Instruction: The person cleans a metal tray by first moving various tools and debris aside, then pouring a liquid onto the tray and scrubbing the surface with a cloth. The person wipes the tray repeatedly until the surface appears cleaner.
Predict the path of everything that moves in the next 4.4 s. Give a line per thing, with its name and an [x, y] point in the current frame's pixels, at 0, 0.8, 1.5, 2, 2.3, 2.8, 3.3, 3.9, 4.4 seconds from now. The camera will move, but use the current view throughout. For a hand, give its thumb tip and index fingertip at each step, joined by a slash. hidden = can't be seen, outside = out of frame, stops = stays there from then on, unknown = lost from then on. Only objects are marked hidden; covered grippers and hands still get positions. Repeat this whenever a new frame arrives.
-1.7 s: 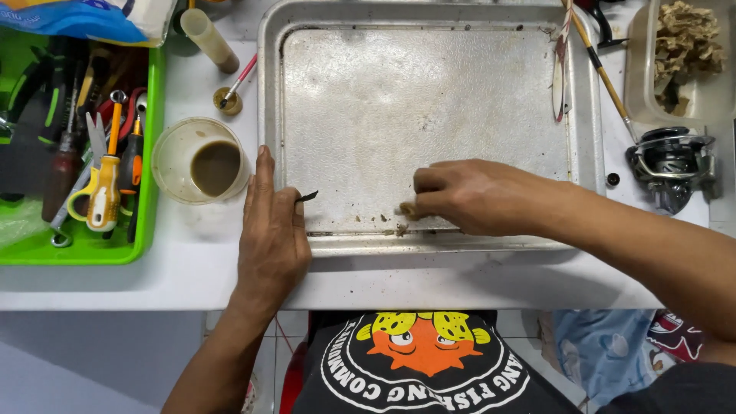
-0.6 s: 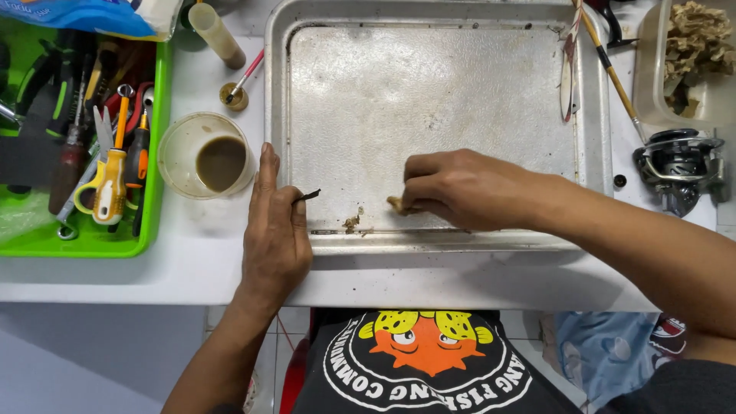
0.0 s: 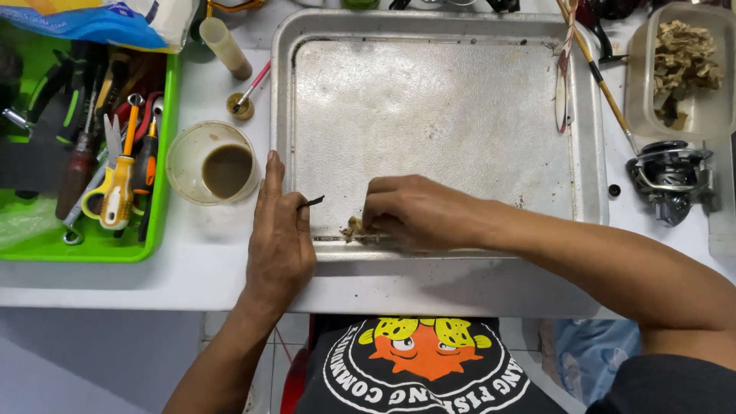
crumpled brown-stained wiping cloth: [358, 227] [329, 203] [307, 120] [356, 65] [299, 82] [300, 95] [312, 102] [330, 86] [304, 124]
right hand: [377, 222]/[371, 222] [342, 206]/[332, 207] [315, 121]/[314, 134] [362, 61]/[354, 67] [313, 70]/[308, 83] [312, 89]/[309, 96] [318, 99]/[313, 104] [330, 74]/[329, 83] [313, 119]/[308, 120]

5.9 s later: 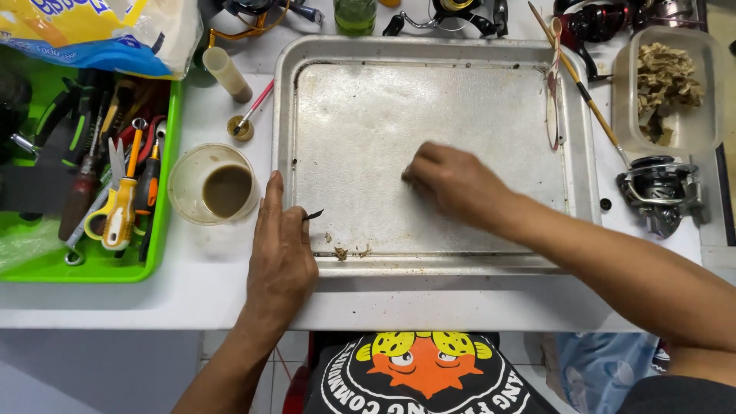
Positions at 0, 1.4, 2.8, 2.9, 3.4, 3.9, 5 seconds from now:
crumpled brown-stained wiping cloth: [408, 177] [315, 72] [344, 156] [341, 178] [394, 122] [390, 221] [515, 242]
right hand: [416, 179]/[415, 180] [314, 64]/[321, 71] [350, 161]/[346, 159] [346, 179]/[341, 177] [397, 124]/[394, 127] [400, 215]/[392, 215] [520, 244]/[513, 241]

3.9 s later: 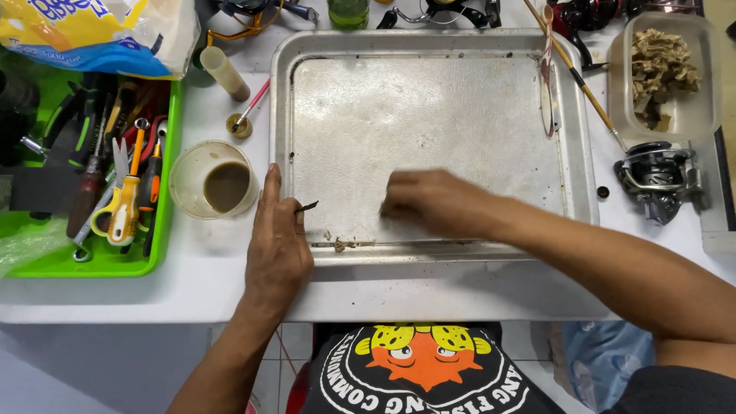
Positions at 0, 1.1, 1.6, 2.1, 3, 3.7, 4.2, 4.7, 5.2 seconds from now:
crumpled brown-stained wiping cloth: [388, 214] [512, 232] [532, 205] [509, 162] hidden hidden [452, 108] [526, 202] [473, 205]
right hand: [397, 208]/[389, 208] [517, 234]/[511, 232] [537, 214]/[530, 205] [516, 163]/[514, 162] [390, 189]/[385, 189] [359, 160]/[356, 164] [458, 109]/[457, 113] [530, 208]/[526, 201] [479, 206]/[478, 206]

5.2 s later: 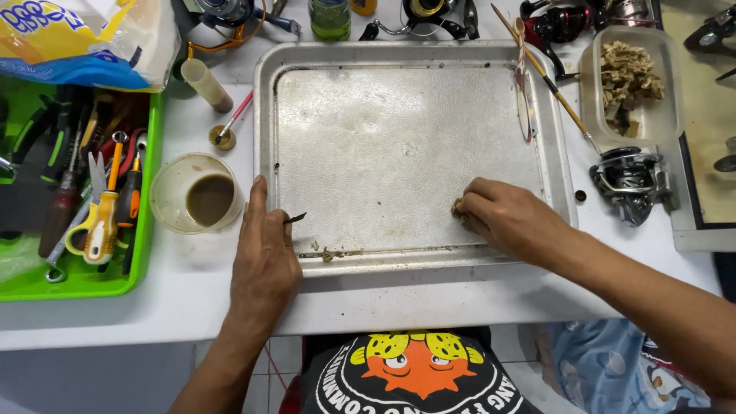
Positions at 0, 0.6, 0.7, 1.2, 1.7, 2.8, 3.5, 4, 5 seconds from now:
crumpled brown-stained wiping cloth: [459, 209] [363, 208] [351, 237] [303, 135] [308, 194] [342, 103] [301, 187] [323, 243] [375, 223]
right hand: [465, 209]/[464, 210] [376, 213]/[370, 210] [363, 229]/[356, 229] [309, 131]/[306, 131] [315, 195]/[310, 191] [343, 102]/[342, 101] [309, 194]/[306, 191] [325, 236]/[318, 235] [384, 222]/[375, 224]

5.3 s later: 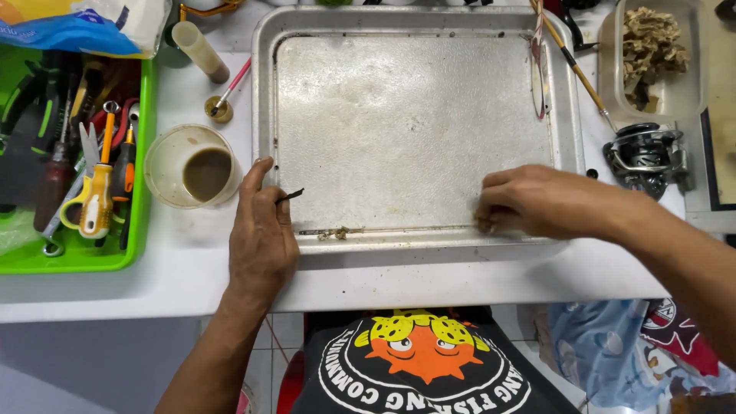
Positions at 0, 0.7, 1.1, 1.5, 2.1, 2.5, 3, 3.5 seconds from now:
crumpled brown-stained wiping cloth: [484, 221] [505, 195] [476, 221] [541, 183] [693, 25] [688, 15] hidden hidden
small black sandpaper strip: [292, 194] [292, 194] [292, 195] [295, 198] [300, 202] [311, 196] [355, 165] [370, 126]
left hand: [282, 201]/[283, 196] [281, 202]/[283, 193] [282, 202]/[284, 196] [283, 203]/[286, 201] [288, 207]/[290, 202] [304, 200]/[304, 198] [347, 173]/[351, 155] [363, 135]/[360, 105]
right hand: [485, 220]/[477, 218] [511, 197]/[502, 194] [488, 217]/[477, 215] [549, 175]/[538, 168] [706, 26]/[710, 20] [709, 7]/[702, 8] [581, 39]/[586, 31] outside/[620, 21]

